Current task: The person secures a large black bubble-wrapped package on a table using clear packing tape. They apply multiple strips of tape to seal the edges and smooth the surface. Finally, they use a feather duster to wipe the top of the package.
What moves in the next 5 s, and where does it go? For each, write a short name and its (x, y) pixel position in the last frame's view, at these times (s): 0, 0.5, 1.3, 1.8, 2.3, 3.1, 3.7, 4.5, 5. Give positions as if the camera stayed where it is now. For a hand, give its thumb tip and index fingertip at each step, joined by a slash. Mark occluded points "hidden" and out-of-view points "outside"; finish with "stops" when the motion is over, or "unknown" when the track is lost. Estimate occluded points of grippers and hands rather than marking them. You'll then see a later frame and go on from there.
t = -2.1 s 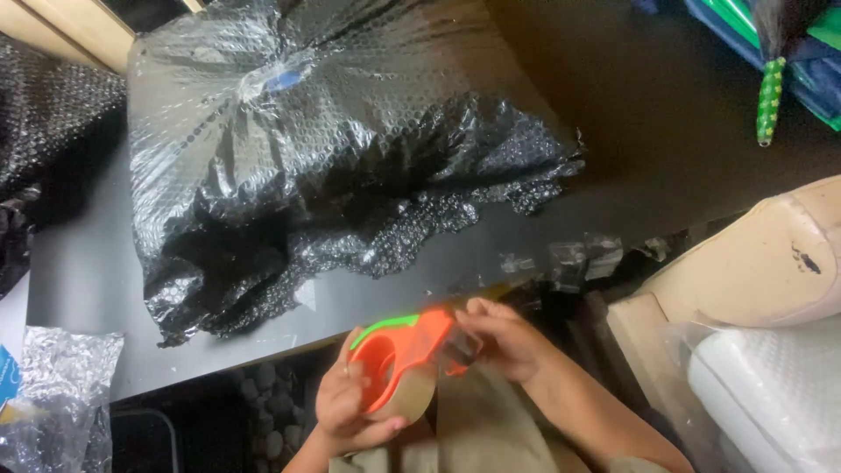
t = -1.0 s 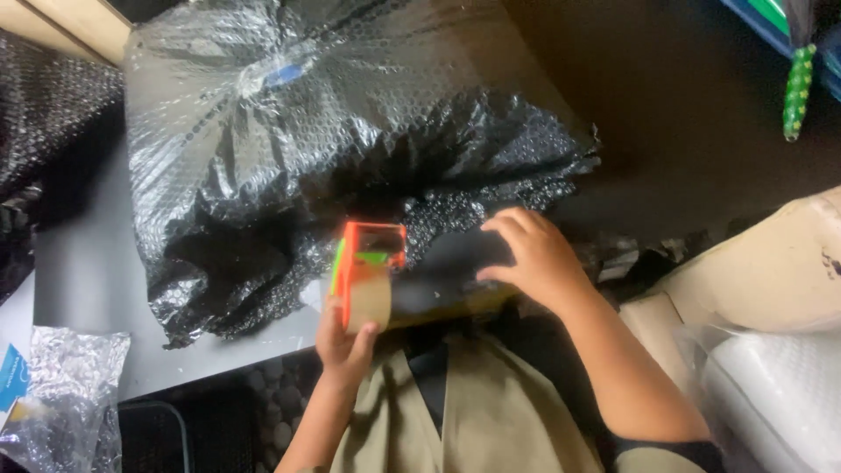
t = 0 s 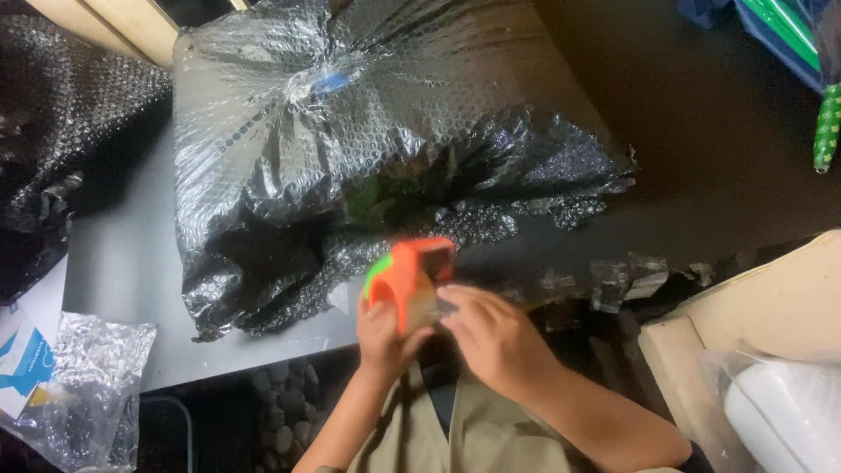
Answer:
orange and green tape dispenser: (409, 285) (418, 306) (421, 363) (378, 422) (363, 314) (378, 288) (388, 287) (396, 345) (380, 366)
clear tape strip: hidden (448, 328) (461, 318) (486, 331) (460, 319) hidden hidden hidden hidden
clear tape strip: hidden hidden hidden hidden hidden hidden (401, 320) (467, 291) (427, 320)
left hand: (428, 326)/(425, 301) (433, 357)/(408, 352) (418, 436)/(390, 413) (358, 459)/(394, 425) (375, 366)/(352, 326) (401, 333)/(384, 316) (407, 339)/(392, 316) (399, 429)/(376, 385) (376, 432)/(339, 424)
right hand: (446, 321)/(443, 299) (449, 338)/(480, 344) (448, 307)/(466, 308) (490, 324)/(505, 332) (455, 306)/(466, 295) (391, 270)/(392, 270) (404, 326)/(416, 324) (492, 279)/(505, 291) (413, 315)/(430, 314)

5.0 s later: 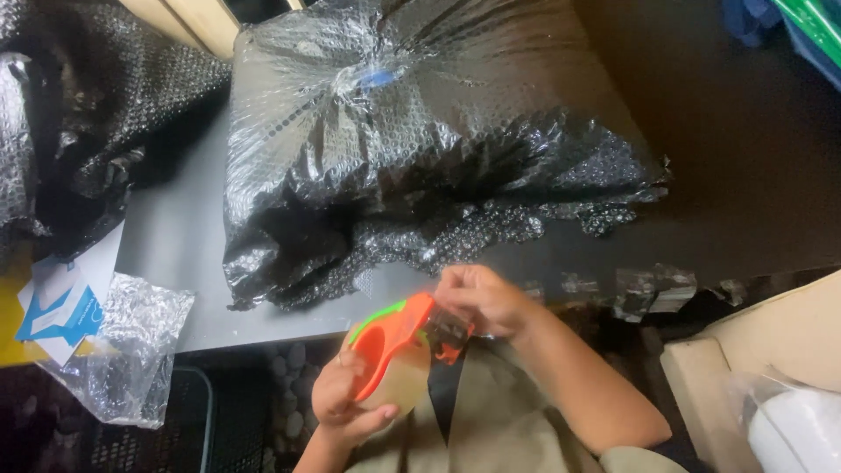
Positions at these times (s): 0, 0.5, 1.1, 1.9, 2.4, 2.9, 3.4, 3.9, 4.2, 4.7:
orange and green tape dispenser: (401, 351) (212, 355) (311, 285) (122, 307) (173, 284) (164, 294) stops
black bubble-wrapped package: (423, 135) (423, 135) (423, 135) (423, 135) (423, 135) (415, 109) (407, 122) (411, 133) (412, 125) (401, 86)
clear tape strip: (451, 309) (435, 322) (439, 314) stops
left hand: (396, 404)/(361, 394) (241, 417)/(198, 419) (324, 332)/(314, 327) (157, 308)/(146, 329) (214, 276)/(171, 271) (267, 220)/(232, 191) (222, 46)/(221, 52) (282, 38)/(269, 53) (284, 31)/(271, 50) (366, 148)/(368, 134)
right hand: (438, 302)/(455, 302) (440, 302)/(456, 303) (431, 340)/(443, 327) (513, 373)/(515, 377) (459, 242)/(441, 220) (612, 59)/(623, 42) outside outside outside (434, 151)/(429, 162)

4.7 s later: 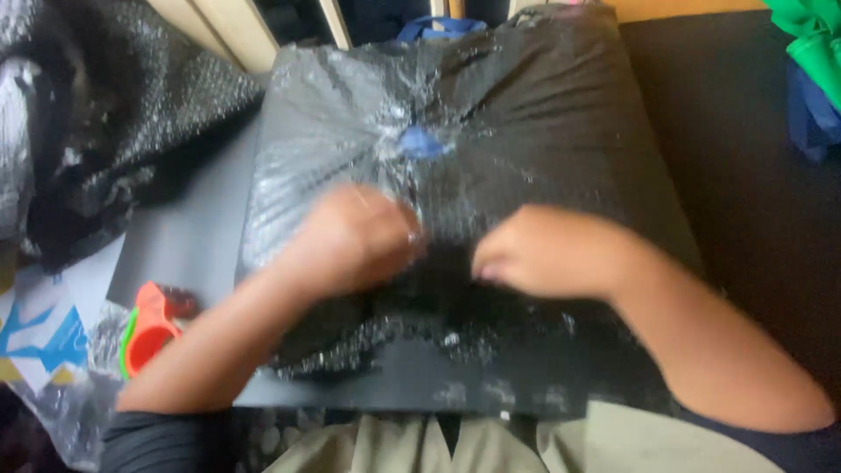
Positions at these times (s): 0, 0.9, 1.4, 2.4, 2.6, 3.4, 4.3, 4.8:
black bubble-wrapped package: (453, 177) (462, 207) (457, 210) (451, 214) (449, 215) (453, 193) (461, 199) (460, 190)
clear tape strip: (712, 435) (712, 435) (712, 435) (712, 435) (706, 436) (452, 292) (433, 255) hidden
left hand: (404, 236)/(409, 223) (455, 349)/(439, 290) (441, 298)/(439, 282) (440, 266)/(434, 269) (440, 266)/(430, 271) (433, 248)/(424, 241) (434, 244)/(427, 238) (359, 274)/(356, 250)
right hand: (484, 265)/(473, 268) (467, 307)/(469, 307) (458, 272)/(462, 272) (741, 432)/(742, 425) (715, 431)/(723, 427) (462, 314)/(477, 299) (443, 275)/(437, 262) (446, 258)/(436, 230)

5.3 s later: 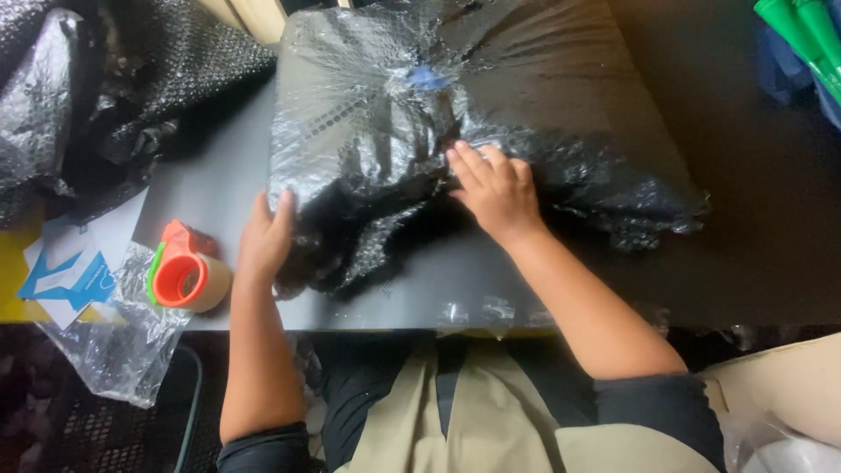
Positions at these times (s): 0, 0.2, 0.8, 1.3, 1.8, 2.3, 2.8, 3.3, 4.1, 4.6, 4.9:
black bubble-wrapped package: (467, 121) (482, 125) (482, 132) (482, 140) (474, 138) (473, 137) (523, 169) (501, 176) (437, 136) (437, 117) (444, 102)
clear tape strip: (645, 328) (645, 328) (645, 328) (645, 328) (645, 328) (645, 328) (645, 328) (648, 337) (361, 213) (349, 198) hidden
left hand: (293, 191)/(275, 192) (324, 232)/(311, 218) (334, 300)/(326, 281) (366, 288)/(376, 254) (354, 247)/(350, 243) (335, 224)/(327, 229) (328, 225)/(344, 212) (332, 225)/(351, 207) (336, 219)/(348, 200) (336, 219)/(346, 200) (342, 223)/(340, 202)
right hand: (455, 191)/(450, 154) (498, 195)/(490, 150) (387, 279)/(372, 263) (385, 298)/(401, 306) (352, 216)/(362, 227) (387, 191)/(391, 187) (701, 327)/(699, 329) (659, 336)/(662, 340) (370, 217)/(369, 202) (359, 217)/(357, 211) (360, 214)/(348, 191)

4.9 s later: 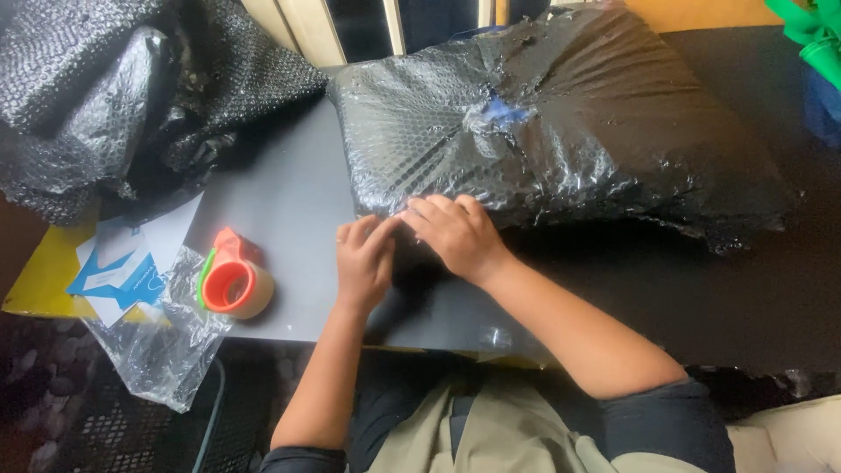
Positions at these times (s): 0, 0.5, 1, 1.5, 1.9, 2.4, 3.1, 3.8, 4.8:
black bubble-wrapped package: (545, 131) (564, 138) (564, 138) (621, 161) (630, 159) (602, 159) (600, 162) (650, 147) (605, 163)
left hand: (392, 240)/(392, 219) (413, 264)/(399, 222) (414, 245)/(396, 189) (591, 271)/(610, 261) (595, 285)/(598, 284) (590, 280)/(604, 272) (614, 267)/(611, 261) (613, 291)/(622, 286) (563, 247)/(578, 235)
right hand: (413, 232)/(402, 210) (420, 246)/(407, 202) (696, 317)/(730, 295) (655, 312)/(668, 306) (661, 282)/(694, 287) (659, 301)/(687, 283) (613, 285)/(622, 243) (636, 238)/(673, 242) (633, 233)/(671, 228)

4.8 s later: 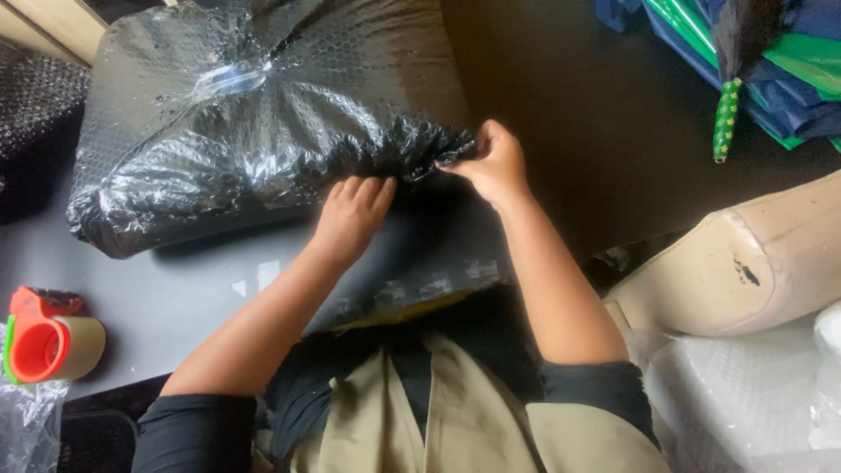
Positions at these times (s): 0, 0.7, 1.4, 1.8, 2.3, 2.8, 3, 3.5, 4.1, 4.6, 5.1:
black bubble-wrapped package: (269, 118) (266, 126) (263, 129) (258, 124) (259, 121) (252, 105) (250, 104) (255, 97) (250, 115) (186, 183) (261, 167)
clear tape strip: (481, 273) (481, 273) (478, 281) (472, 352) (430, 176) hidden hidden hidden hidden hidden hidden
left hand: (382, 200)/(391, 185) (401, 180)/(421, 173) (408, 180)/(420, 173) (410, 178)/(420, 169) (407, 185)/(418, 175) (411, 189)/(430, 174) (413, 175)/(428, 156) (431, 172)/(429, 142) (416, 234)/(403, 167) (285, 382)/(181, 358) (217, 346)/(180, 304)
right hand: (447, 167)/(477, 152) (476, 211)/(484, 185) (480, 282)/(483, 281) (486, 349)/(492, 352) (436, 162)/(433, 164) (429, 155)/(432, 131) (426, 141)/(429, 104) (443, 167)/(436, 123) (414, 209)/(458, 162) (397, 119)/(413, 84) (462, 227)/(482, 251)

